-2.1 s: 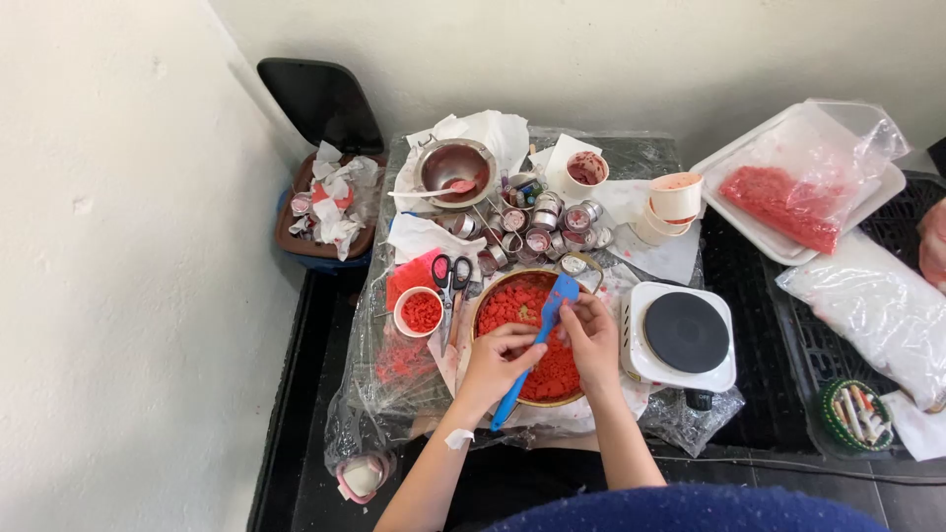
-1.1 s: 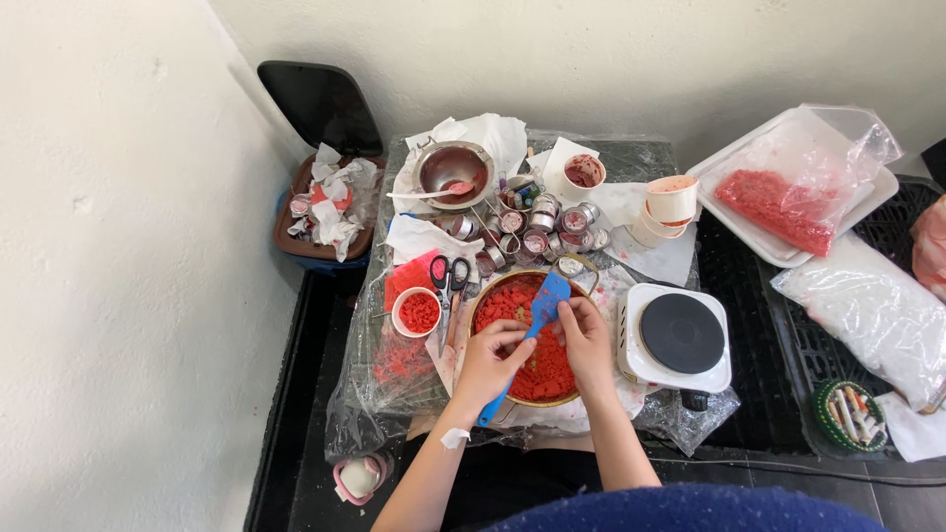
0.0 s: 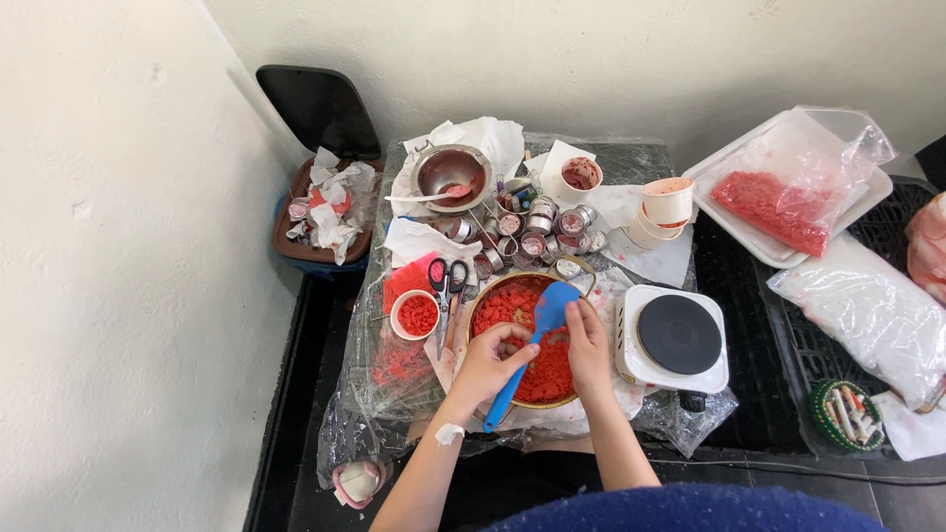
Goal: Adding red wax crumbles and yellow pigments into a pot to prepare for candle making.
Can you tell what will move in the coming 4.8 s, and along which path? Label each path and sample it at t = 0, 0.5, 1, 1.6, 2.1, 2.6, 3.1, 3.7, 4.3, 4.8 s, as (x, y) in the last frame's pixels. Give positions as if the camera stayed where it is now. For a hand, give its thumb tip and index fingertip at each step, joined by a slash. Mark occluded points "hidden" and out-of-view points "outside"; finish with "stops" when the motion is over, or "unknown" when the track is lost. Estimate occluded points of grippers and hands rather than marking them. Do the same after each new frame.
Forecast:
blue silicone spatula: (531, 350) (523, 346) (522, 348) (504, 346) (462, 347) (482, 354) (488, 352) (495, 362) (455, 356) (461, 339)
left hand: (535, 351)/(530, 342) (528, 345)/(526, 338) (527, 347)/(525, 341) (507, 339)/(510, 334) (464, 337)/(468, 332) (484, 347)/(486, 346) (490, 342)/(493, 342) (495, 342)/(493, 347) (461, 346)/(453, 337) (456, 342)/(451, 313)
right hand: (572, 305)/(555, 305) (561, 306)/(556, 320) (562, 307)/(562, 317) (545, 333)/(550, 328) (556, 333)/(553, 326) (542, 334)/(548, 334) (566, 325)/(562, 314) (548, 356)/(549, 347) (555, 358)/(547, 340) (569, 359)/(549, 325)

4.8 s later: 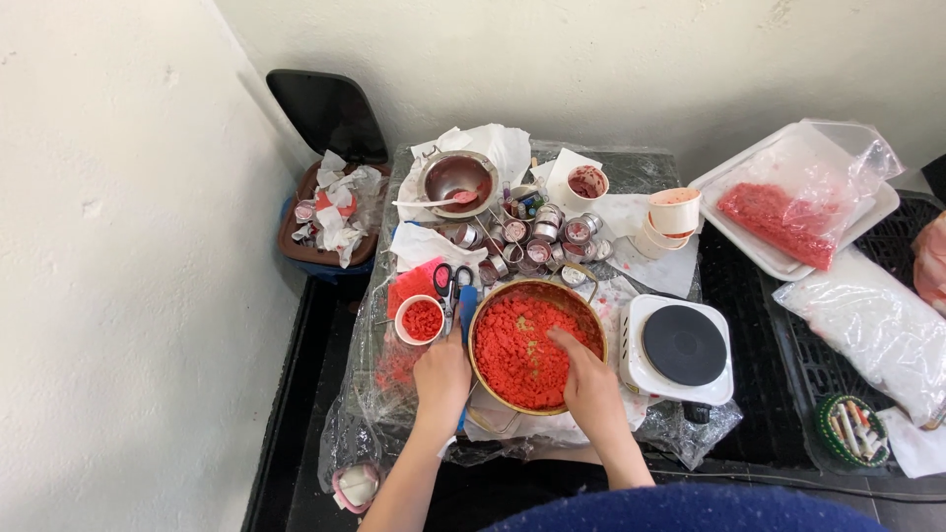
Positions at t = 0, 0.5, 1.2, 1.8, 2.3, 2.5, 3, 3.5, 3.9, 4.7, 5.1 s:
blue silicone spatula: (466, 343) (487, 286) stops
paper cup of red wax pellets: (420, 321) (416, 321) (398, 349) (413, 325) stops
white paper cup with pink stains: (674, 211) (674, 211) (674, 211) (674, 211) (674, 211) (674, 211) (653, 187) (593, 214) (499, 303) (453, 298) (458, 291)
long-handled pink spoon: (436, 202) (436, 202) (436, 202) (436, 202) (436, 202) (436, 202) (436, 202) (436, 202) (436, 202) (445, 202) (522, 232)
left hand: (459, 346)/(456, 316) (436, 339)/(389, 293) (404, 379)/(395, 318) (384, 299)/(375, 284) (504, 285)/(494, 285) (571, 289)/(562, 273) (609, 258)/(596, 212) (593, 258)/(569, 206) (493, 343)/(485, 285) (464, 333)/(434, 286) (468, 326)/(442, 279)
right hand: (573, 365)/(553, 331) (555, 355)/(545, 336) (568, 366)/(540, 335) (546, 361)/(538, 349) (597, 330)/(582, 313) (635, 299)/(634, 275) (646, 211)/(656, 187) (603, 249)/(612, 237) (548, 352)/(555, 339) (440, 210)/(439, 203) (542, 246)/(530, 240)

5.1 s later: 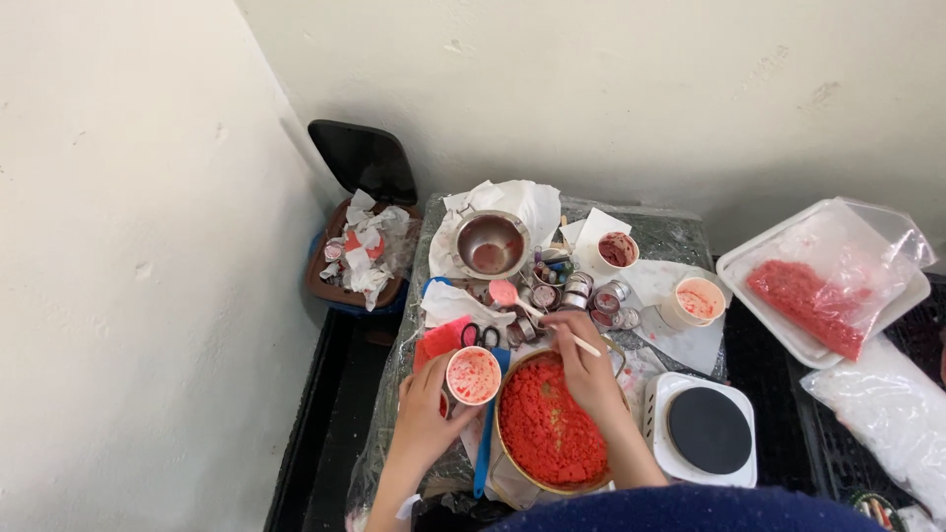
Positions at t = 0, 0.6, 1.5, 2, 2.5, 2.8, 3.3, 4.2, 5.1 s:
white paper cup with pink stains: (473, 377) (491, 412) (495, 413) (494, 412) (488, 410) (495, 414) (508, 416) (519, 412) (518, 410)
long-handled pink spoon: (541, 316) (645, 437) (586, 434) (630, 438) (655, 445) (605, 438) (612, 425) (604, 415) (632, 430)
left hand: (480, 406)/(456, 354) (504, 434)/(468, 384) (508, 434)/(474, 388) (505, 433)/(472, 386) (500, 433)/(471, 387) (503, 439)/(470, 387) (512, 440)/(479, 391) (524, 440)/(494, 390) (521, 435)/(490, 387)
right hand: (560, 329)/(548, 321) (667, 451)/(668, 444) (606, 449)/(600, 445) (644, 452)/(637, 451) (672, 452)/(667, 455) (627, 442)/(615, 447) (650, 440)/(631, 436) (617, 436)/(608, 426) (669, 445)/(652, 438)

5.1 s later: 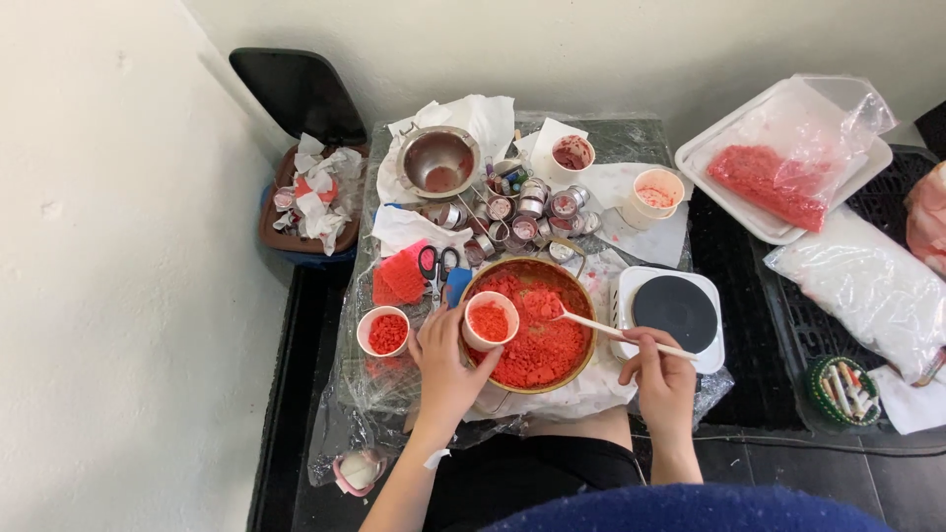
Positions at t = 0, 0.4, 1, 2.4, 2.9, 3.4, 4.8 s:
white paper cup with pink stains: (489, 321) (510, 321) (487, 311) (490, 309) (477, 305) (517, 321) (499, 316)
long-handled pink spoon: (606, 328) (594, 336) (593, 350) (583, 325) (579, 341) (586, 341) (617, 327)
left hand: (498, 350)/(462, 306) (519, 355)/(488, 305) (502, 337)/(464, 298) (501, 337)/(465, 301) (493, 332)/(459, 293) (521, 354)/(495, 302) (504, 348)/(475, 301)
right hand: (644, 338)/(628, 335) (617, 361)/(606, 349) (620, 345)/(606, 354) (601, 343)/(591, 334) (607, 343)/(589, 342) (601, 360)/(589, 347) (654, 340)/(637, 333)

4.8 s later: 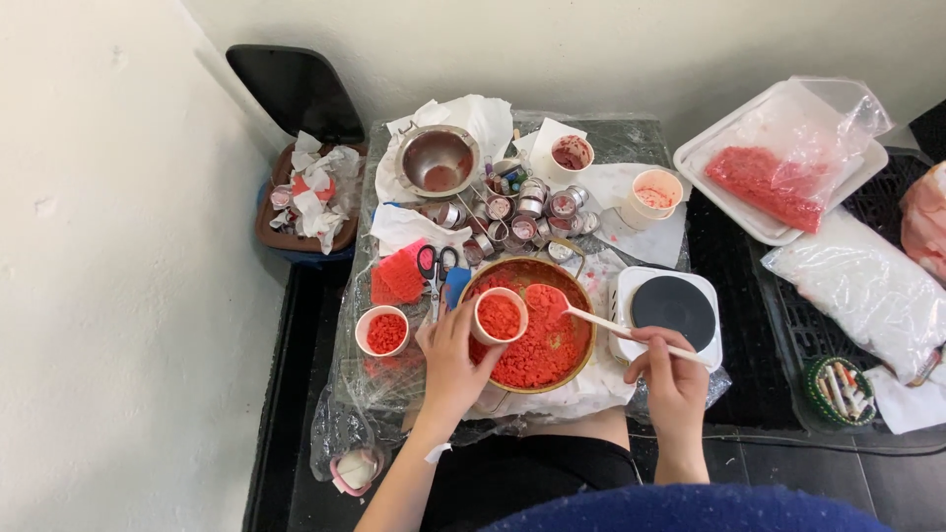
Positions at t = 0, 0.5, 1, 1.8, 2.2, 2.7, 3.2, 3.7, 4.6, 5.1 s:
white paper cup with pink stains: (500, 316) (501, 314) (483, 304) (512, 321) (493, 312) (479, 305) (509, 320) (496, 309) (493, 307) (509, 313)
long-handled pink spoon: (618, 328) (605, 325) (570, 351) (596, 339) (560, 325) (578, 339) (585, 335) (601, 325) (630, 330) (605, 326)
right hand: (655, 340)/(638, 334) (629, 350)/(619, 337) (591, 354)/(575, 352) (618, 363)/(607, 352) (574, 337)/(564, 329) (609, 339)/(591, 340) (610, 359)/(595, 348) (621, 346)/(612, 337) (671, 335)/(650, 333) (630, 349)/(621, 339)

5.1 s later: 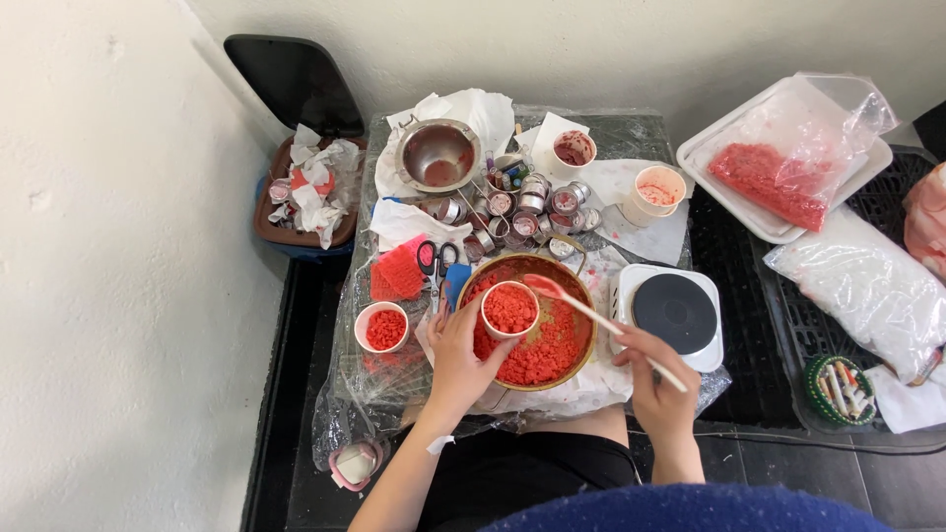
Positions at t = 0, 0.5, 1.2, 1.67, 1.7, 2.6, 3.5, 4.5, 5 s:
white paper cup with pink stains: (508, 310) (493, 302) (494, 310) (501, 302) (501, 302) (487, 295) (516, 300) stops
long-handled pink spoon: (605, 324) (585, 365) (611, 326) (594, 322) (597, 319) (612, 332) (604, 322) (586, 332) (579, 331)
left hand: (516, 341)/(484, 295) (503, 331)/(469, 288) (500, 342)/(472, 296) (505, 332)/(478, 287) (505, 331)/(477, 286) (493, 325)/(458, 284) (519, 328)/(494, 281) stops
right hand: (630, 347)/(621, 336) (606, 376)/(593, 374) (653, 341)/(636, 334) (616, 346)/(607, 331) (621, 343)/(612, 327) (650, 339)/(631, 335) (626, 351)/(618, 339) (604, 358)/(597, 349) (596, 351)/(586, 336)

